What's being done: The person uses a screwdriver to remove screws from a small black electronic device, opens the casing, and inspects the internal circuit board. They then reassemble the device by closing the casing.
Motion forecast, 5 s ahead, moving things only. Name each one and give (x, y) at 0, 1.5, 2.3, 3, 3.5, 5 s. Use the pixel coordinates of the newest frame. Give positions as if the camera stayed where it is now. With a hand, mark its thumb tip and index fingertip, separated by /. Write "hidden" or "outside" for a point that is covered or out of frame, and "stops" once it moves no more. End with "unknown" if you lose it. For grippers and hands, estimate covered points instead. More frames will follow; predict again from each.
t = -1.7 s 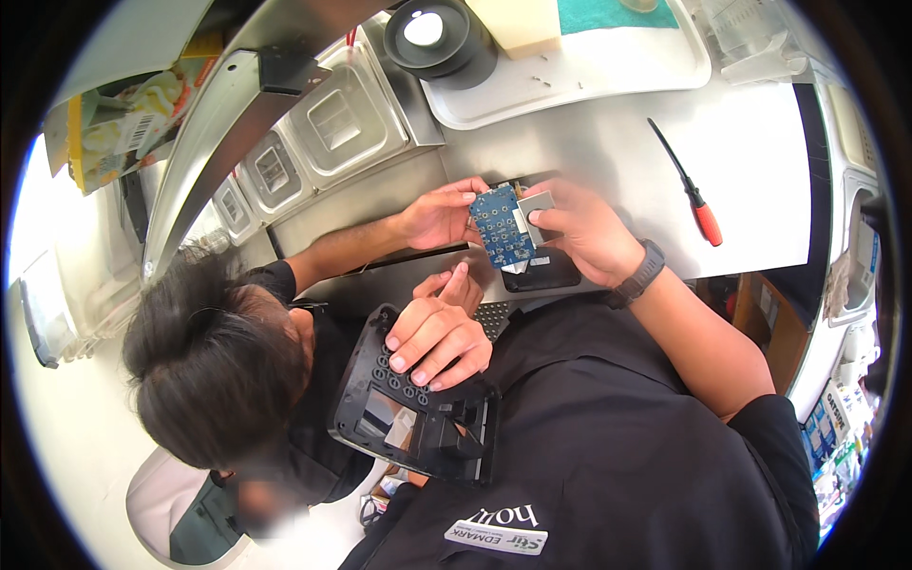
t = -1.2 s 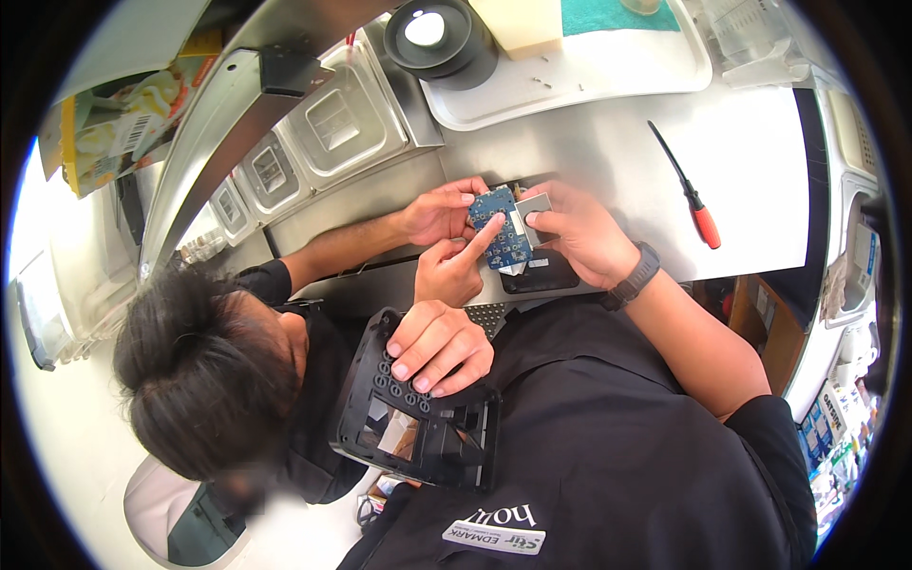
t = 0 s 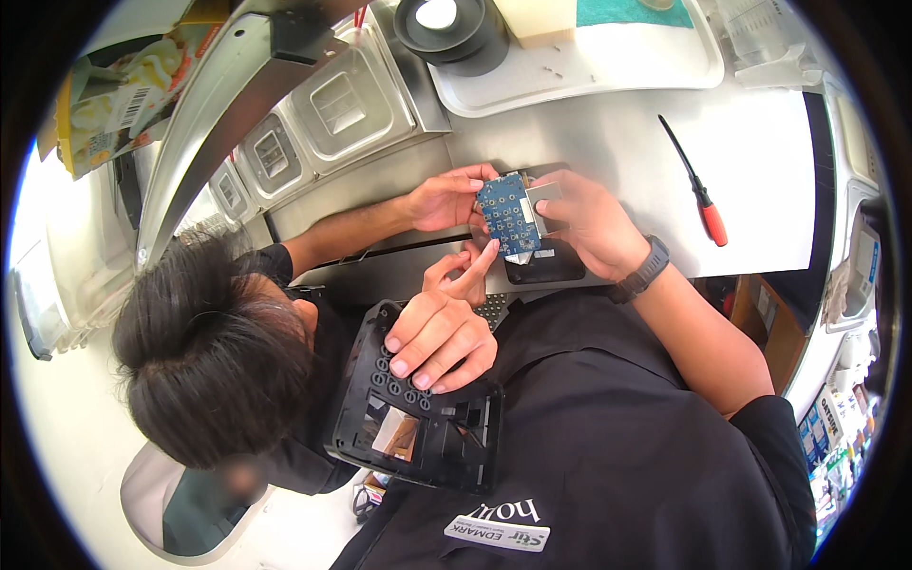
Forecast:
black front casing with keypad: (415, 409) (478, 271) (469, 319) (480, 322) (482, 323) (483, 286)
left hand: (390, 336)/(382, 351) (408, 255)/(437, 237) (421, 299)/(450, 272) (433, 310)/(460, 276) (435, 305)/(461, 273) (429, 276)/(453, 255)
right hand: (539, 202)/(531, 189) (531, 208)/(524, 188) (520, 239)/(531, 161) (511, 221)/(520, 186) (513, 205)/(519, 193) (547, 197)/(546, 173)

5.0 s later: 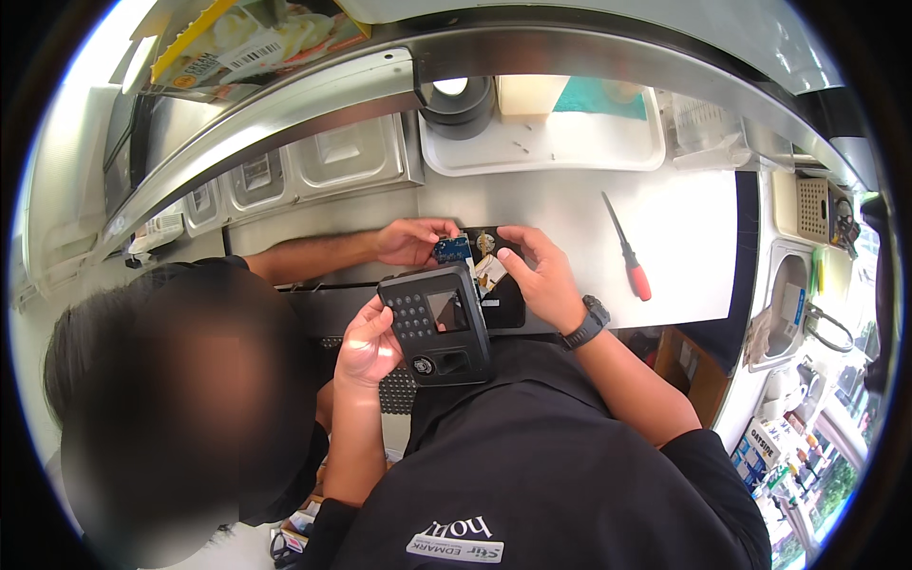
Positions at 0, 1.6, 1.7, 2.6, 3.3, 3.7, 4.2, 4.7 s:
black front casing with keypad: (435, 325) (511, 286) (509, 286) (484, 288) (476, 292) (479, 289) (492, 340) (516, 338)
blue circuit board with small display: (453, 254) (459, 264) (459, 265) hidden hidden hidden (471, 323) (491, 365)
left hand: (387, 311)/(411, 295) (462, 263)/(461, 249) (464, 263)/(466, 249) (454, 273)/(467, 260) (457, 285)/(462, 265) (466, 295)/(466, 272) (481, 348)/(478, 328) (483, 364)/(479, 345)
right hand: (500, 252)/(500, 232) (527, 267)/(520, 249) (521, 264)/(513, 245) (488, 272)/(489, 247) (482, 280)/(486, 251) (489, 286)/(490, 251) (502, 354)/(485, 328) (517, 387)/(501, 383)

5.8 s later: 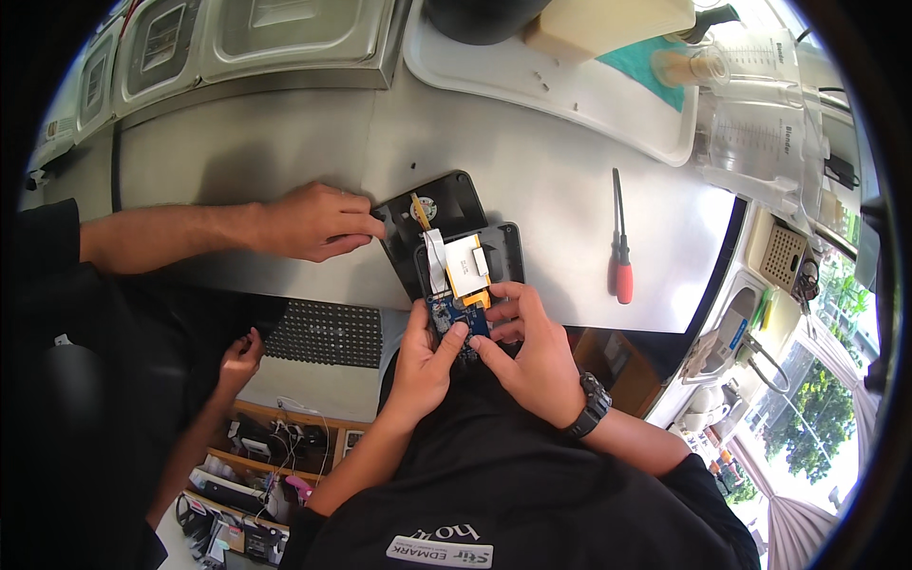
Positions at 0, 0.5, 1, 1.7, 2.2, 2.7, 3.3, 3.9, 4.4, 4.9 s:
black front casing with keypad: (476, 285) (475, 292) (482, 357) (409, 360) (392, 361) (380, 488) (556, 363) (575, 264) (563, 271) (572, 272)
blue circuit board with small display: (460, 322) (492, 318) (494, 310) (479, 237) (470, 215) (457, 199) (474, 178) (466, 164) (451, 184) (442, 204)
left hand: (462, 321)/(458, 299) (445, 319)/(460, 301) (455, 359)/(455, 322) (385, 376)/(382, 346) (379, 376)/(367, 344) (395, 479)/(340, 436) (537, 380)/(520, 342) (565, 278)/(528, 254) (548, 300)/(505, 263) (435, 294)/(418, 286)
right hand: (482, 340)/(499, 291) (507, 310)/(511, 248) (520, 296)/(494, 302) (487, 249)/(489, 238) (484, 212)/(481, 209) (461, 185)/(455, 192) (472, 171)/(476, 170) (461, 154)/(465, 155) (451, 181)/(445, 173) (446, 200)/(455, 195)

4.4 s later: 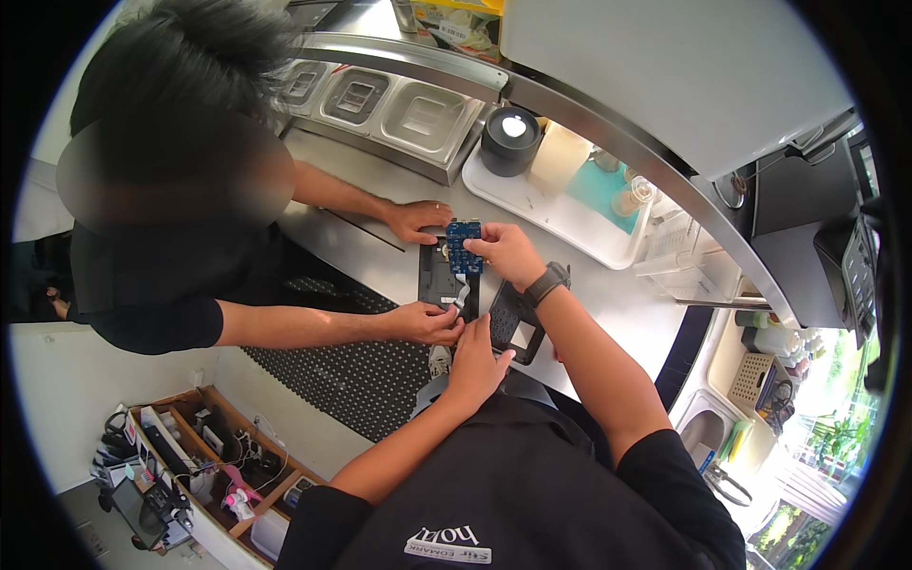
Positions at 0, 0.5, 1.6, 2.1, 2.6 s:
blue circuit board with small display: (465, 247) (455, 254) (436, 274) (432, 268) (422, 261)
left hand: (507, 350)/(483, 311) (432, 302)/(425, 293) (417, 246)/(433, 271) (422, 268)/(429, 264) (410, 261)/(417, 257)
right hand: (464, 242)/(464, 242) (458, 251)/(465, 254) (438, 289)/(449, 283) (479, 248)/(488, 239) (471, 243)/(466, 236)

